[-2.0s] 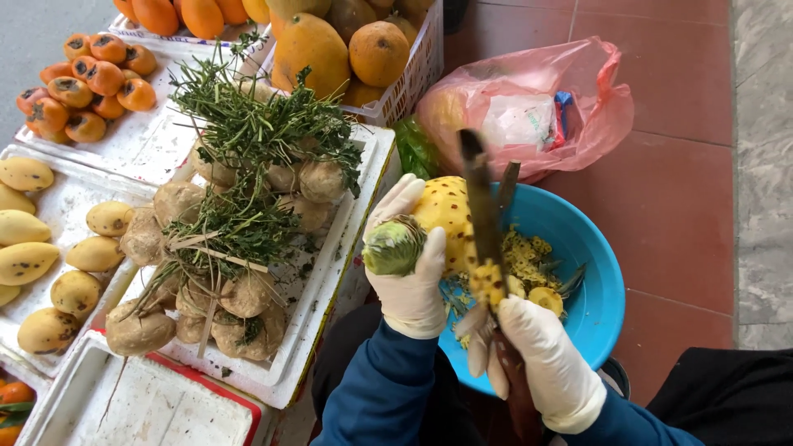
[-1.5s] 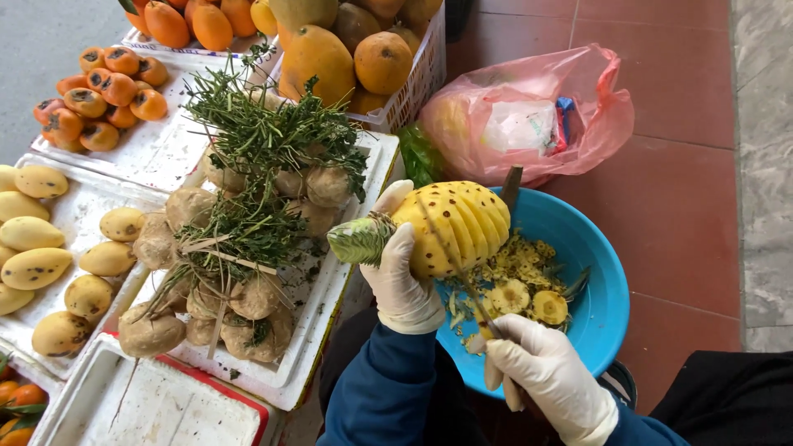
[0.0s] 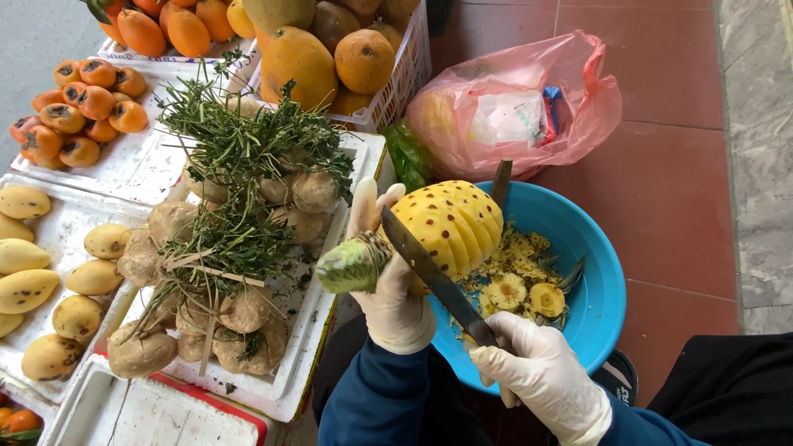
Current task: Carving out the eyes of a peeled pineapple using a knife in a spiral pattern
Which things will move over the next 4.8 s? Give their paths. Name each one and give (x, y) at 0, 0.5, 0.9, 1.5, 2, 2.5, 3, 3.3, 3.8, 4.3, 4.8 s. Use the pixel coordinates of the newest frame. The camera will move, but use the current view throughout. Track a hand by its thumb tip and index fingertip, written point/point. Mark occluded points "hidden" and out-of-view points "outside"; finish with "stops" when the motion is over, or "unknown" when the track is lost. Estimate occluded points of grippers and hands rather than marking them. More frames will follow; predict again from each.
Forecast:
peeled pineapple with green stem: (436, 235) (440, 239) (430, 241) (428, 243) (442, 249) (424, 234) (419, 231) (420, 231) (421, 227) (422, 233) (422, 237)
large knife with dark blade and wooden handle: (461, 307) (476, 331) (483, 312) (480, 314) (483, 302) (490, 300) (462, 305) (460, 307) (451, 301) (485, 312) (479, 313)
left hand: (408, 254)/(366, 190) (411, 254)/(366, 183) (383, 242)/(357, 182) (385, 246)/(358, 181) (409, 258)/(374, 178) (370, 227)/(366, 191) (344, 231)/(353, 201) (346, 230)/(356, 203) (360, 232)/(359, 200) stops
right hand: (470, 344)/(478, 356) (491, 354)/(463, 365) (511, 323)/(464, 379) (508, 323)/(463, 377) (505, 310)/(456, 368) (510, 336)/(483, 357) (478, 341)/(477, 339) (471, 343)/(474, 340) (457, 331)/(457, 330) (504, 318)/(468, 378) (499, 317)/(465, 377)

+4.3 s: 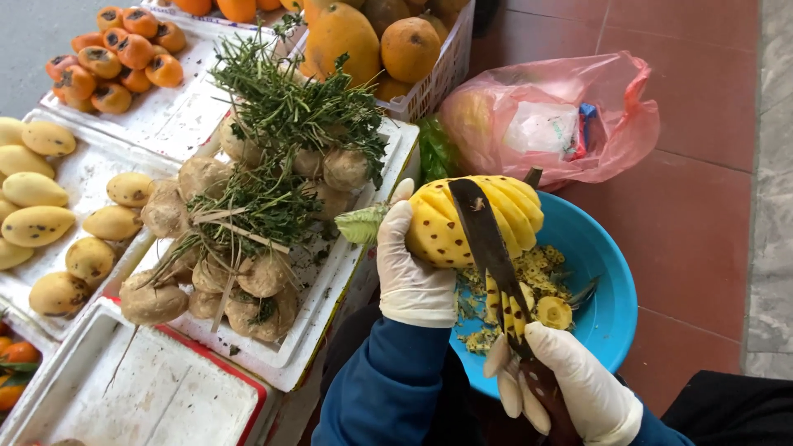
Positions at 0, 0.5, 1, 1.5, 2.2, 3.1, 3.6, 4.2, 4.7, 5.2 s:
peeled pineapple with green stem: (465, 222) (464, 225) (468, 226) (479, 231) (460, 220) (455, 214) (456, 213) (459, 215) (460, 213) (468, 216)
large knife with dark blade and wooden handle: (513, 310) (507, 309) (505, 307) (510, 290) (490, 306) (481, 298) (476, 299) (478, 300) (474, 294) (473, 277)
left hand: (403, 207)/(405, 181) (400, 209)/(408, 183) (406, 209)/(410, 185) (434, 216)/(431, 186) (391, 206)/(399, 173) (412, 216)/(385, 173) (393, 212)/(394, 177) (393, 205)/(402, 180) (396, 206)/(408, 177) (408, 211)/(431, 176)
right hand: (534, 318)/(487, 372) (529, 316)/(483, 371) (528, 313)/(483, 368) (528, 285)/(481, 340) (503, 329)/(481, 357) (491, 339)/(490, 341) (485, 337)/(483, 343) (484, 332)/(482, 335) (476, 326)/(477, 324) (475, 306)/(480, 323)

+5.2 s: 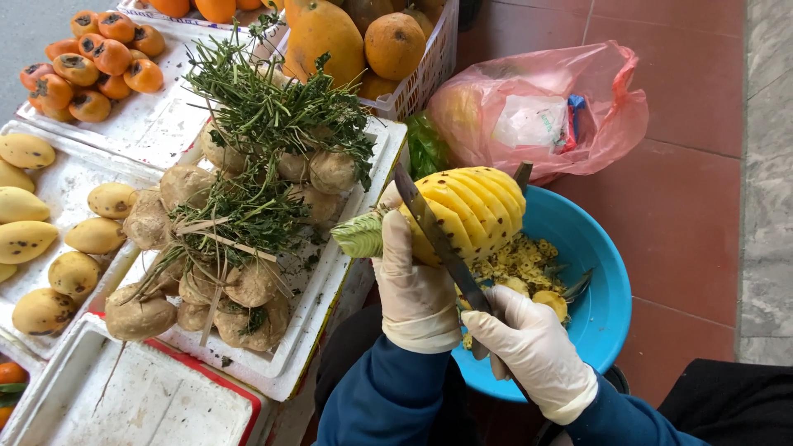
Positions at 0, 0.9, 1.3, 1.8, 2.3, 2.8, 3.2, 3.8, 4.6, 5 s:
peeled pineapple with green stem: (454, 217) (456, 221) (454, 224) (460, 225) (470, 227) (451, 223) (445, 219) (438, 218) (461, 229) (484, 246)
large knife with dark blade and wooden handle: (463, 278) (505, 297) (500, 294) (500, 287) (502, 280) (516, 279) (482, 297) (523, 272) (559, 266) (570, 251)
left hand: (392, 216)/(414, 177) (384, 203)/(402, 179) (380, 203)/(406, 184) (395, 201)/(413, 177) (410, 209)/(425, 186) (410, 211)/(406, 186) (381, 213)/(389, 182) (387, 212)/(388, 184) (362, 208)/(407, 187) (386, 215)/(437, 186)
right hand: (466, 307)/(472, 323) (522, 301)/(480, 352) (517, 299)/(481, 344) (518, 296)/(478, 344) (519, 288)/(477, 334) (540, 293)/(484, 332) (492, 323)/(481, 346) (529, 287)/(500, 319) (561, 265)/(535, 283) (582, 225)/(533, 232)

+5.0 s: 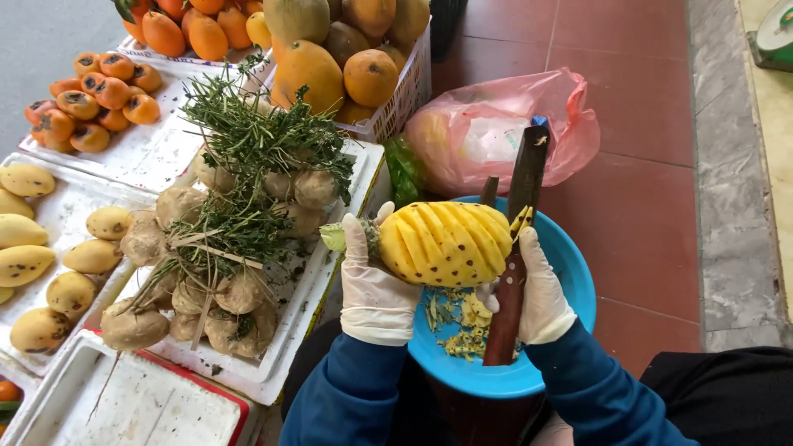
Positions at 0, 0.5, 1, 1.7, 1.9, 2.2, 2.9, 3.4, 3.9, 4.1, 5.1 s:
peeled pineapple with green stem: (436, 244) (480, 267) (467, 249) (445, 223) (434, 201) (409, 164) (437, 216) (461, 247) (463, 245) (462, 253) (458, 263)
large knife with dark blade and wooden handle: (515, 248) (539, 256) (570, 330) (659, 311) (630, 273) (631, 241) (528, 311) (488, 307) (487, 319) (483, 335) (530, 341)
left hand: (350, 219)/(395, 194) (451, 280)/(420, 195) (414, 218)/(434, 202) (391, 186)/(397, 178) (368, 170)/(408, 155) (327, 143)/(378, 115) (361, 192)/(392, 164) (385, 248)/(398, 216) (389, 258)/(387, 225) (390, 277)/(386, 228) (375, 267)/(394, 233)
right hand: (522, 224)/(485, 233) (544, 235)/(494, 264) (589, 344)/(581, 319) (668, 346)/(649, 294) (617, 282)/(614, 251) (653, 241)/(583, 238) (531, 308)/(489, 302) (508, 352)/(489, 324) (511, 364)/(489, 335) (504, 379)/(489, 369) (572, 364)/(483, 405)

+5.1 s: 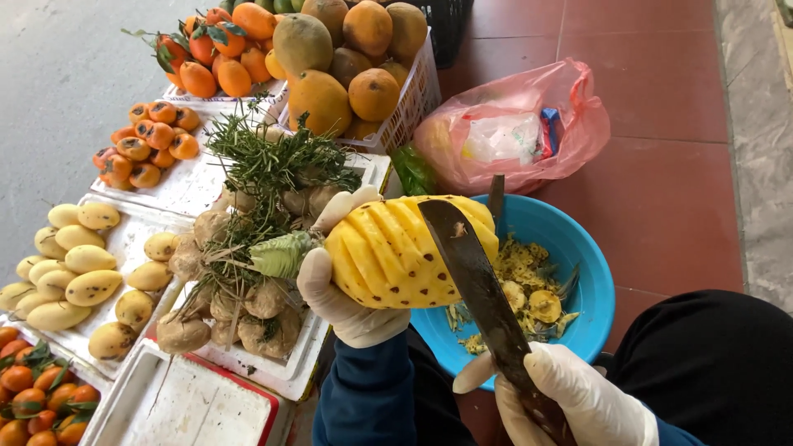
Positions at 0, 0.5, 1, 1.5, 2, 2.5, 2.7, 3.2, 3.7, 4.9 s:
peeled pineapple with green stem: (401, 251) (400, 256) (416, 266) (416, 255) (396, 251) (404, 254) (410, 253) (381, 236) stops
large knife with dark blade and wooden handle: (498, 325) (494, 327) (495, 320) (495, 319) (478, 325) (467, 314) (477, 304) (475, 323) (476, 317) (465, 317)
left hand: (320, 258)/(344, 229) (316, 262)/(338, 219) (324, 268)/(339, 238) (355, 266)/(360, 231) (318, 268)/(323, 241) (325, 273)/(326, 248) (346, 277)/(346, 243) (310, 234)/(337, 209) (309, 232)/(339, 205) (308, 240)/(331, 211)
right hand: (534, 344)/(458, 389) (533, 349)/(459, 391) (530, 351)/(452, 390) (519, 352)/(461, 363) (500, 362)/(470, 352) (485, 352)/(460, 340) (497, 345)/(466, 331) (492, 361)/(482, 340) (492, 355)/(485, 333) (474, 348)/(466, 335)

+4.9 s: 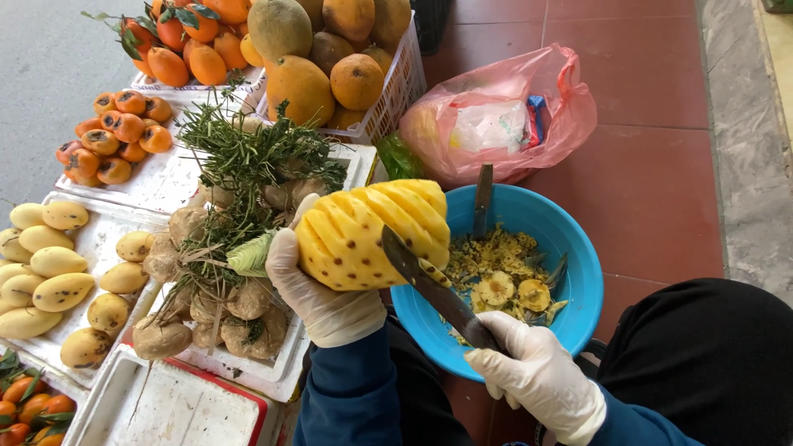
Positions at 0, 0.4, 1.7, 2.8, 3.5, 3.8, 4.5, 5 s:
peeled pineapple with green stem: (367, 235) (378, 240) (412, 253) (369, 239) (362, 250) (379, 255) (377, 252) (383, 257)
large knife with dark blade and wooden handle: (458, 312) (492, 320) (478, 298) (451, 323) (446, 332) (442, 315) (472, 323) (469, 320)
left hand: (291, 239)/(315, 207) (299, 230)/(327, 200) (331, 226)/(365, 197) (289, 245)/(311, 206) (275, 279)/(288, 245) (298, 293)/(295, 261) (294, 254)/(319, 218) (297, 262)/(314, 232)
right hand: (468, 344)/(459, 330) (509, 341)/(454, 362) (496, 307)/(434, 352) (467, 362)/(459, 329) (465, 372)/(452, 337) (457, 362)/(441, 341) (505, 355)/(440, 391) (507, 346)/(441, 391)

